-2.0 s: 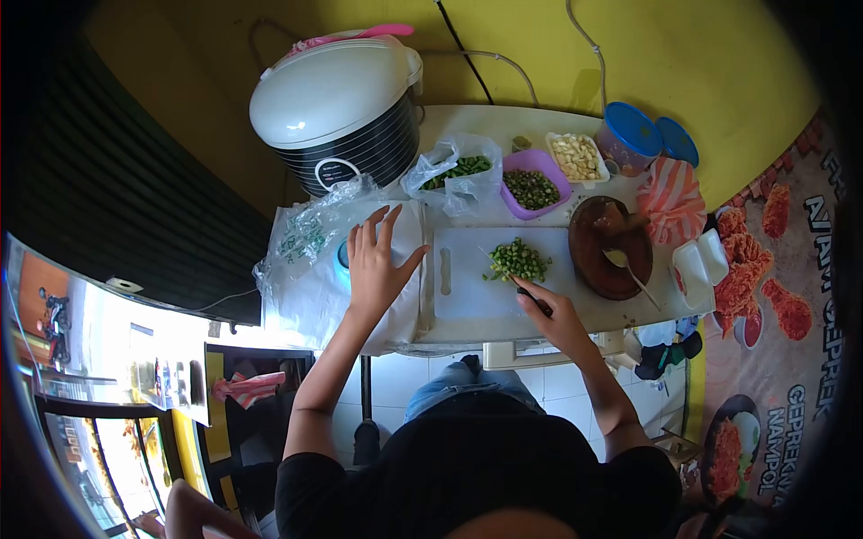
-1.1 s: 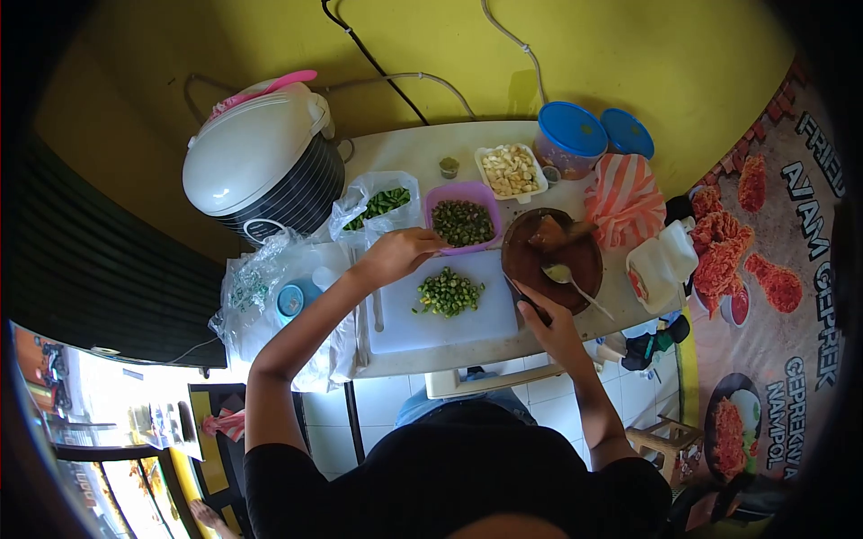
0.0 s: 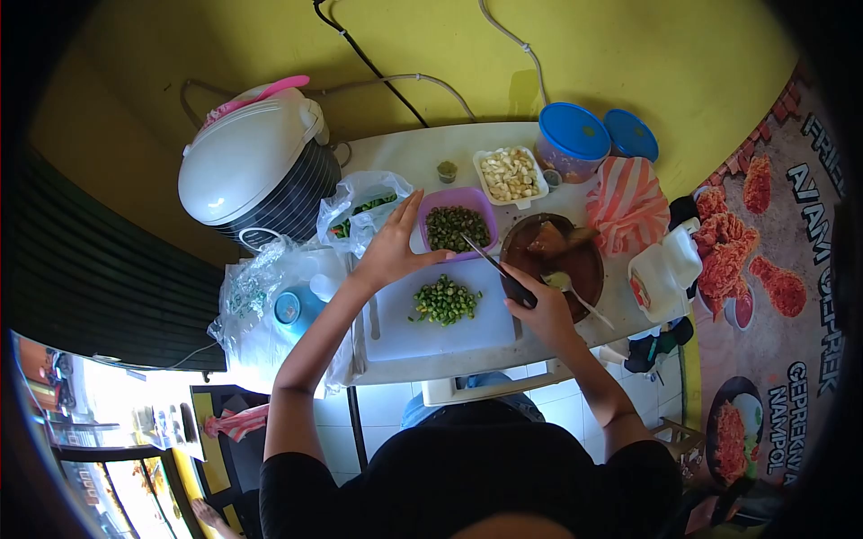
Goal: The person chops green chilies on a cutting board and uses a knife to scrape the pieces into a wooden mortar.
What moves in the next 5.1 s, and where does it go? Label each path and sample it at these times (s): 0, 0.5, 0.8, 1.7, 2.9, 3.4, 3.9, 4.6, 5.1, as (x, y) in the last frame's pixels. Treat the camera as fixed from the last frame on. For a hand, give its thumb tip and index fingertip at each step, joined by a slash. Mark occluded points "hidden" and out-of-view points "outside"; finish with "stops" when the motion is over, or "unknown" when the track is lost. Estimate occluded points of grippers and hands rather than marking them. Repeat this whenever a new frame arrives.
black-handled knife: (502, 272) (513, 270) (507, 274) (487, 311) (484, 319) (484, 316) (483, 320) (487, 331) (494, 355)
left hand: (444, 249)/(419, 190) (430, 242)/(420, 195) (401, 309)/(379, 260) (388, 310)/(360, 294) (386, 310)/(362, 290) (413, 343)/(371, 289) (406, 374)/(402, 308) (411, 373)/(416, 326) (405, 372)/(417, 333)
right hand: (506, 304)/(506, 261) (517, 304)/(516, 261) (510, 308)/(511, 266) (494, 338)/(493, 304) (490, 337)/(487, 310) (491, 337)/(489, 310) (488, 347)/(487, 310) (508, 352)/(492, 318) (511, 361)/(499, 339)

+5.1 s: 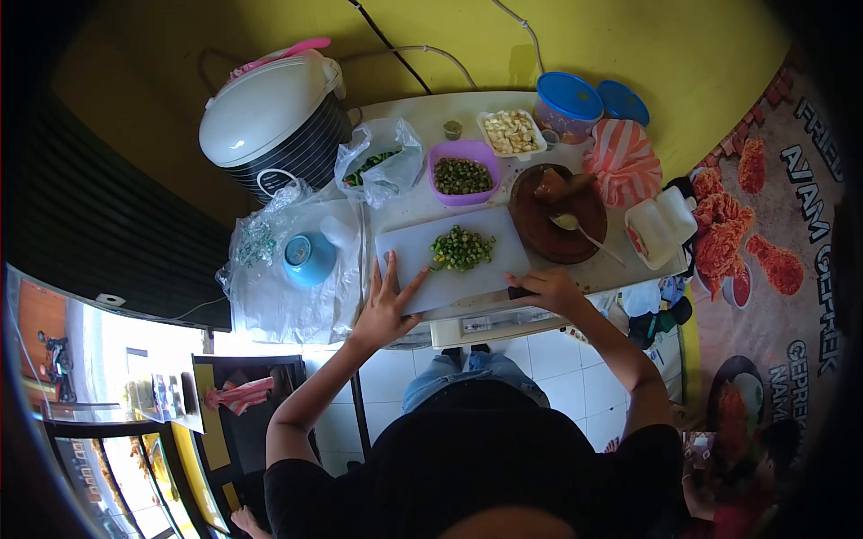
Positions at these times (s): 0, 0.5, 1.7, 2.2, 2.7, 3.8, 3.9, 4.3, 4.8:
black-handled knife: (502, 295) (498, 298) (493, 231) (455, 207) (458, 207) (515, 197) (508, 193) (491, 163) (463, 214)
white cutting board: (452, 260) (445, 262) (448, 200) stops
pile of chopped green chilies: (461, 249) (456, 249) (460, 188) (461, 190) (460, 182) (466, 185) (466, 186) (458, 179) (459, 182)
left hand: (414, 315)/(427, 271) (387, 314)/(416, 273) (387, 243)/(407, 210) stops
right hand: (518, 302)/(506, 278) (515, 302)/(503, 280) (512, 246)/(509, 221) (473, 231)/(459, 205) (470, 229)/(459, 201) (535, 180)/(521, 179) (526, 180)/(513, 179) (509, 159)/(495, 160) (482, 225)/(468, 216)

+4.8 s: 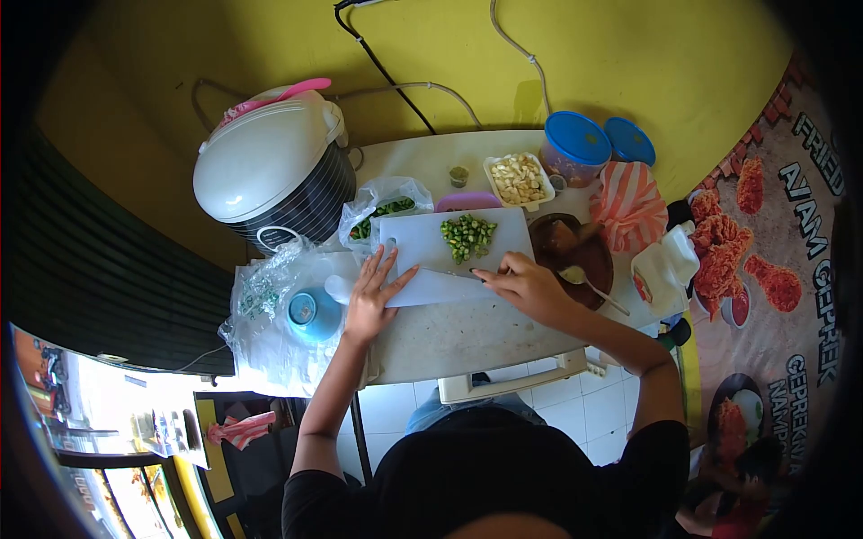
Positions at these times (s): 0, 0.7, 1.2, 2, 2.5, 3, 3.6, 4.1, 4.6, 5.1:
black-handled knife: (472, 278) (479, 245) (524, 233) (500, 222) (477, 244) (513, 236) (493, 207) (483, 235) (517, 220) (486, 199)
pile of chopped green chilies: (467, 237) (475, 225) (475, 229) (466, 224) (469, 219) (472, 223) (466, 220) (472, 216) (477, 217) (460, 215)
right hand: (492, 289)/(478, 280) (485, 258)/(481, 247) (535, 227)/(526, 221) (512, 220)/(503, 213) (480, 255)/(473, 239) (525, 235)/(518, 227) (502, 203)/(495, 200) (489, 246)/(480, 232) (527, 216)/(521, 211) (496, 193)/(487, 190)

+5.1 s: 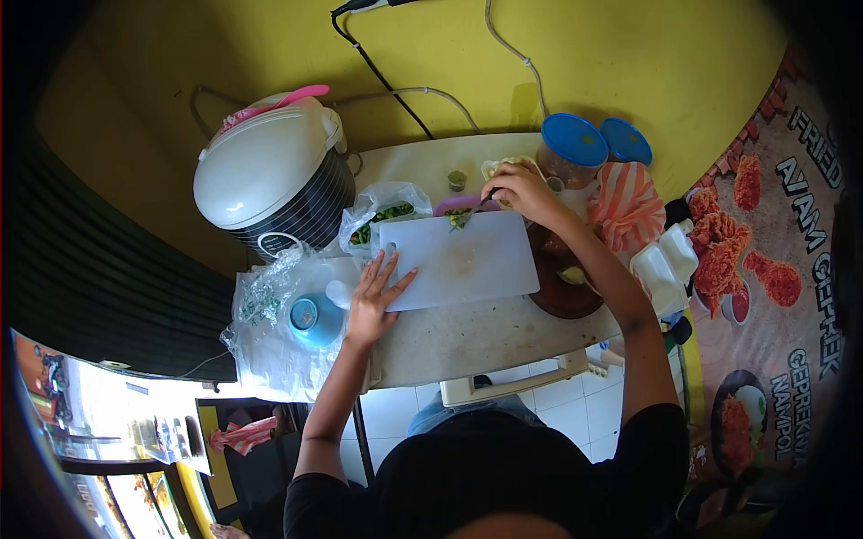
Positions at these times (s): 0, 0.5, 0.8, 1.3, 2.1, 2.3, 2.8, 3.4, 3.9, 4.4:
black-handled knife: (484, 202) (484, 221) (483, 264) (487, 229) (500, 217) (505, 227) (504, 223) (529, 227) (526, 276) (512, 287)
white cutting board: (457, 261) (457, 261) (457, 260) (457, 261) (457, 261) (458, 262) (459, 264) (461, 266) (458, 323) (453, 321)
right hand: (494, 197)/(485, 193) (488, 230)/(480, 216) (500, 271)/(487, 261) (500, 235)/(489, 226) (506, 231)/(493, 220) (521, 244)/(509, 232) (506, 218)/(499, 207) (525, 247)/(525, 235) (527, 306)/(530, 275) (518, 315)/(519, 292)

